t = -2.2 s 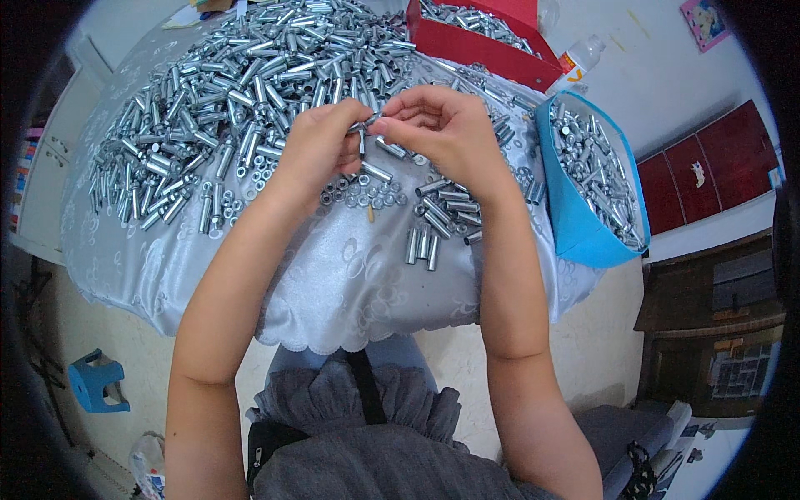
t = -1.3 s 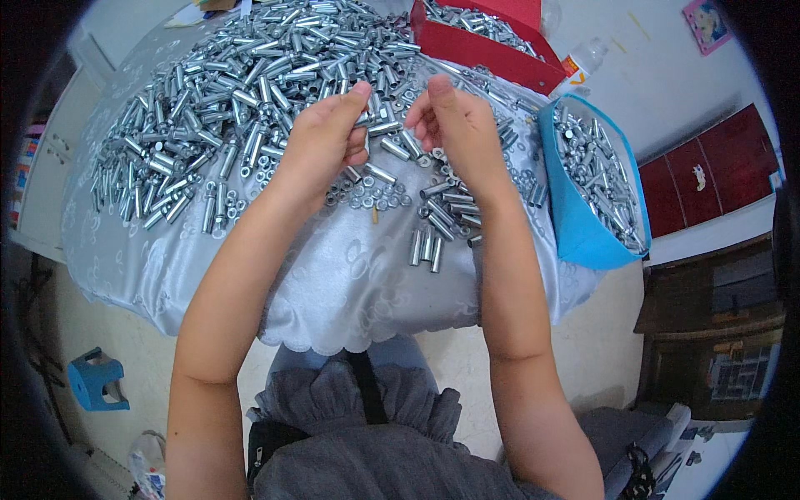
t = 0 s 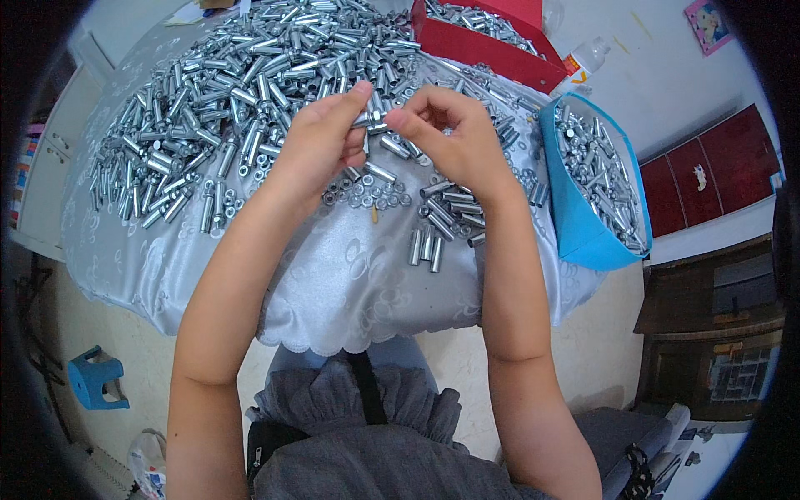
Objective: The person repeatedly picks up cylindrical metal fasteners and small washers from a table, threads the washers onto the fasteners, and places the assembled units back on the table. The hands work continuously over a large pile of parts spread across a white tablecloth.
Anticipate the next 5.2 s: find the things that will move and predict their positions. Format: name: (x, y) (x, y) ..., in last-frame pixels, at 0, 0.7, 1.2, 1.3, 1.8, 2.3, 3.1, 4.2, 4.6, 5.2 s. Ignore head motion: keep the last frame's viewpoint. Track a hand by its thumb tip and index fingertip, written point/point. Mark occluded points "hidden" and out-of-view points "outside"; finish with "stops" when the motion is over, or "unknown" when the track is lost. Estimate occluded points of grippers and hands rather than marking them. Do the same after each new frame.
silver sleeve anchor with nut: (366, 120) (367, 126) (369, 123) (369, 122) (363, 126) (415, 225) hidden hidden hidden hidden
thin threaded bolt: hidden hidden hidden hidden hidden hidden (434, 91) (416, 100) (400, 104) (402, 98)
left hand: (366, 84)/(368, 113) (374, 91)/(374, 119) (368, 89)/(371, 106) (368, 91)/(366, 103) (389, 122)/(378, 106) (425, 238)/(428, 222) (384, 147)/(391, 129) (387, 139)/(381, 119) (386, 132)/(379, 111) (392, 127)/(378, 94)
right hand: (391, 136)/(394, 116) (383, 137)/(394, 121) (376, 111)/(383, 141) (378, 103)/(384, 145) (393, 95)/(403, 141) (489, 61)/(484, 88) (447, 90)/(445, 91) (414, 89)/(422, 71) (402, 99)/(411, 79) (403, 99)/(413, 85)

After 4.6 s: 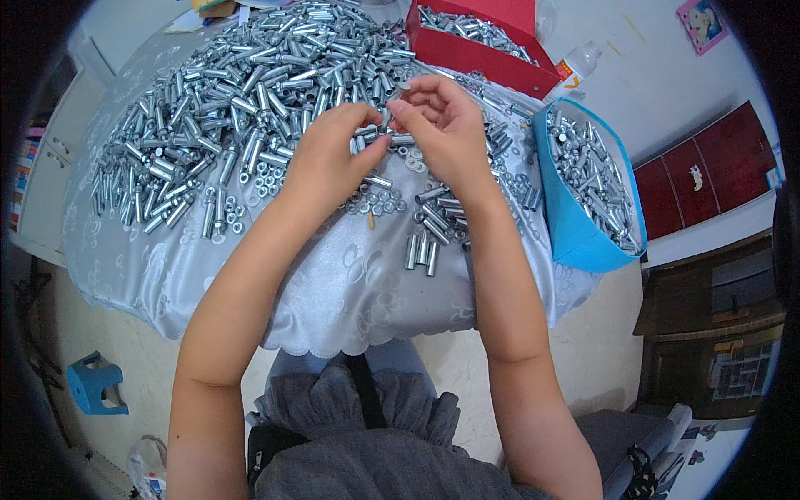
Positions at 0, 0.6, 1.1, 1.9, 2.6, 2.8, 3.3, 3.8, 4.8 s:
silver cylindrical anchor sleeve: (370, 131) (375, 132) (356, 121) (375, 121) (367, 117) (364, 116) (365, 122) (368, 113) (378, 119)
small metal washer: hidden hidden hidden (412, 160) (386, 133) (385, 132) (377, 128) (384, 112) hidden
left hand: (382, 140)/(375, 119) (388, 135)/(374, 103) (382, 124)/(370, 91) (368, 104)/(368, 101) (354, 98)/(357, 100) (350, 97)/(354, 101) (351, 103)/(360, 107) (350, 102)/(361, 112) (369, 92)/(376, 121)
right hand: (397, 108)/(405, 88) (398, 108)/(408, 94) (412, 128)/(415, 121) (418, 169)/(426, 160) (391, 136)/(394, 138) (390, 133)/(393, 134) (388, 130)/(393, 130) (395, 114)/(400, 109) (388, 112)/(390, 106)

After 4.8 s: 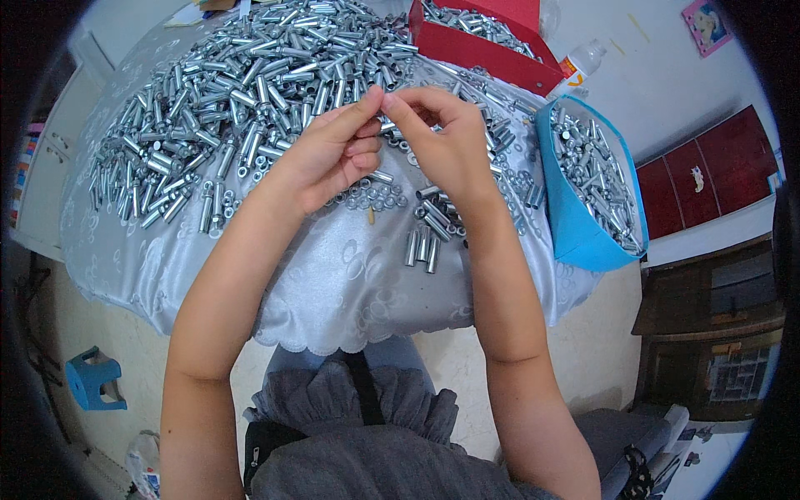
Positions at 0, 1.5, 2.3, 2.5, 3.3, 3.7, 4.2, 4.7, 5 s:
silver cylindrical anchor sleeve: (379, 112) (359, 128) (355, 128) stops
small hex nut: hidden hidden hidden hidden hidden (402, 144) (372, 121) stops
left hand: (369, 85)/(377, 115) (368, 109)/(357, 130) (367, 107)/(353, 128) (368, 105)/(360, 127) (363, 107)/(364, 130) unknown
right hand: (389, 105)/(392, 100) (382, 119)/(379, 115) (377, 123)/(378, 118) (374, 122)/(372, 114) (403, 153)/(419, 147) (403, 148)/(417, 143) (377, 126)/(383, 115) (373, 132)/(373, 115) (377, 135)/(387, 132)

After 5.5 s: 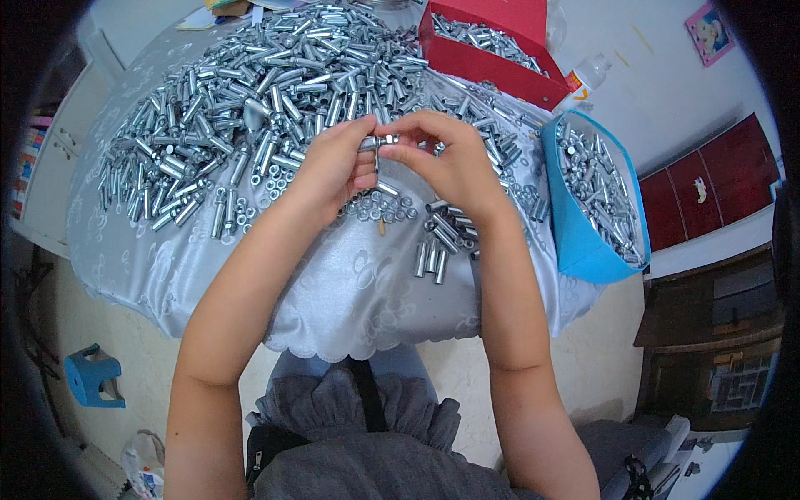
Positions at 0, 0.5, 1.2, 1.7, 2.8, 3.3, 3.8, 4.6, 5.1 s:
right hand: (392, 154)/(395, 132) (394, 152)/(390, 128) (385, 136)/(386, 132) (383, 149)/(380, 133) (392, 153)/(395, 135) (390, 151)/(397, 142) (383, 141)/(397, 150) (379, 151)/(400, 166) (378, 138)/(376, 177)

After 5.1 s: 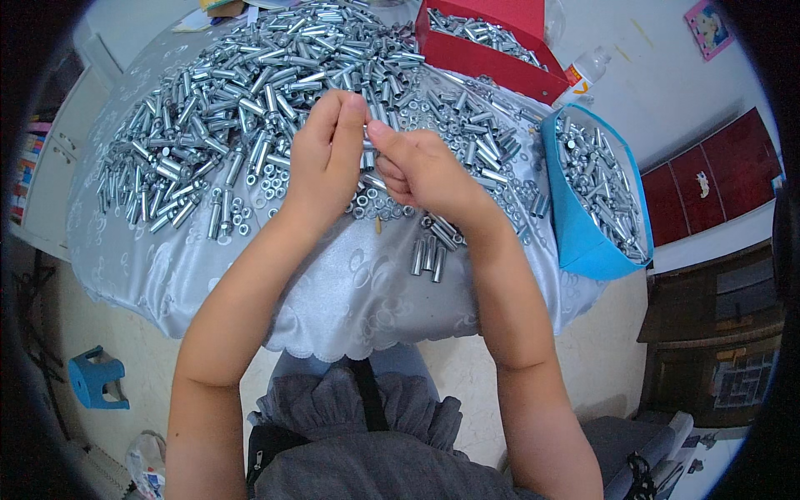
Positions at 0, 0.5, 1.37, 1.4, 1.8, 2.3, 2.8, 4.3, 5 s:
silver cylindrical anchor sleeve: (366, 132) (359, 142) (372, 142) (373, 143) (370, 132) (355, 123) (342, 116) hidden hidden
left hand: (356, 101)/(365, 122) (359, 107)/(368, 131) (358, 103)/(370, 125) (361, 105)/(371, 125) (394, 125)/(381, 118) (418, 181)/(410, 180) (367, 116)/(362, 103) (378, 161)/(383, 149) (380, 156)/(384, 146)
right hand: (371, 135)/(371, 174) (371, 140)/(383, 140) (384, 121)/(376, 145) (384, 121)/(376, 147) (409, 95)/(399, 141) (436, 86)/(436, 113) (450, 80)/(448, 107) (478, 78)/(476, 103) (501, 96)/(500, 108)

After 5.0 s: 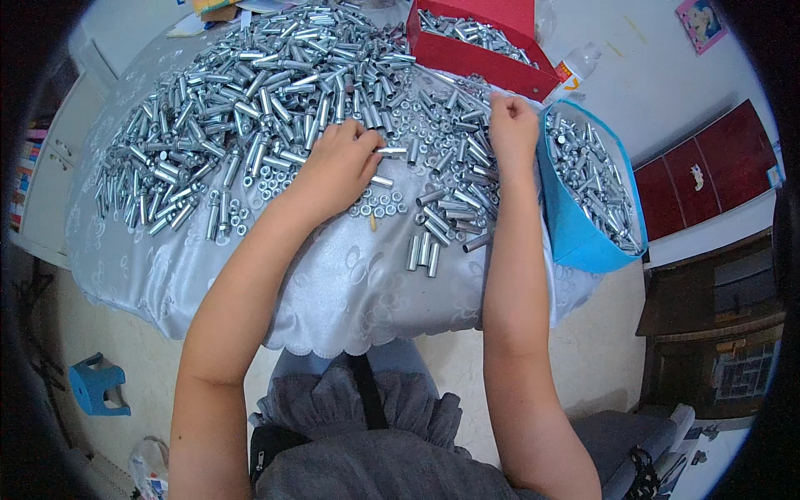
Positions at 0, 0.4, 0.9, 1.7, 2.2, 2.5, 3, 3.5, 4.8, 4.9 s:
silver cylindrical anchor sleeve: (391, 151) (394, 152) (381, 129) (380, 120) (388, 122) (379, 101) (382, 109) (384, 116) (365, 106) (362, 107)
thin threaded bolt: hidden hidden (443, 101) (421, 111) (419, 114) (416, 96) (428, 96) (416, 102) hidden hidden
left hand: (374, 156)/(378, 146) (377, 157)/(380, 145) (367, 138)/(367, 123) (370, 126)/(373, 114) (378, 124)/(380, 116) (369, 112)/(369, 112) (376, 123)/(368, 116) (382, 132)/(373, 124) (371, 116)/(369, 87) (368, 113)/(368, 89)
right hand: (492, 95)/(492, 107) (435, 121)/(435, 116) (454, 99)/(454, 94) (442, 93)/(440, 86) (442, 92)/(439, 84) (448, 93)/(451, 89) (455, 87)/(462, 85) (440, 91)/(448, 85) (410, 122)/(420, 107) (413, 139)/(425, 124)

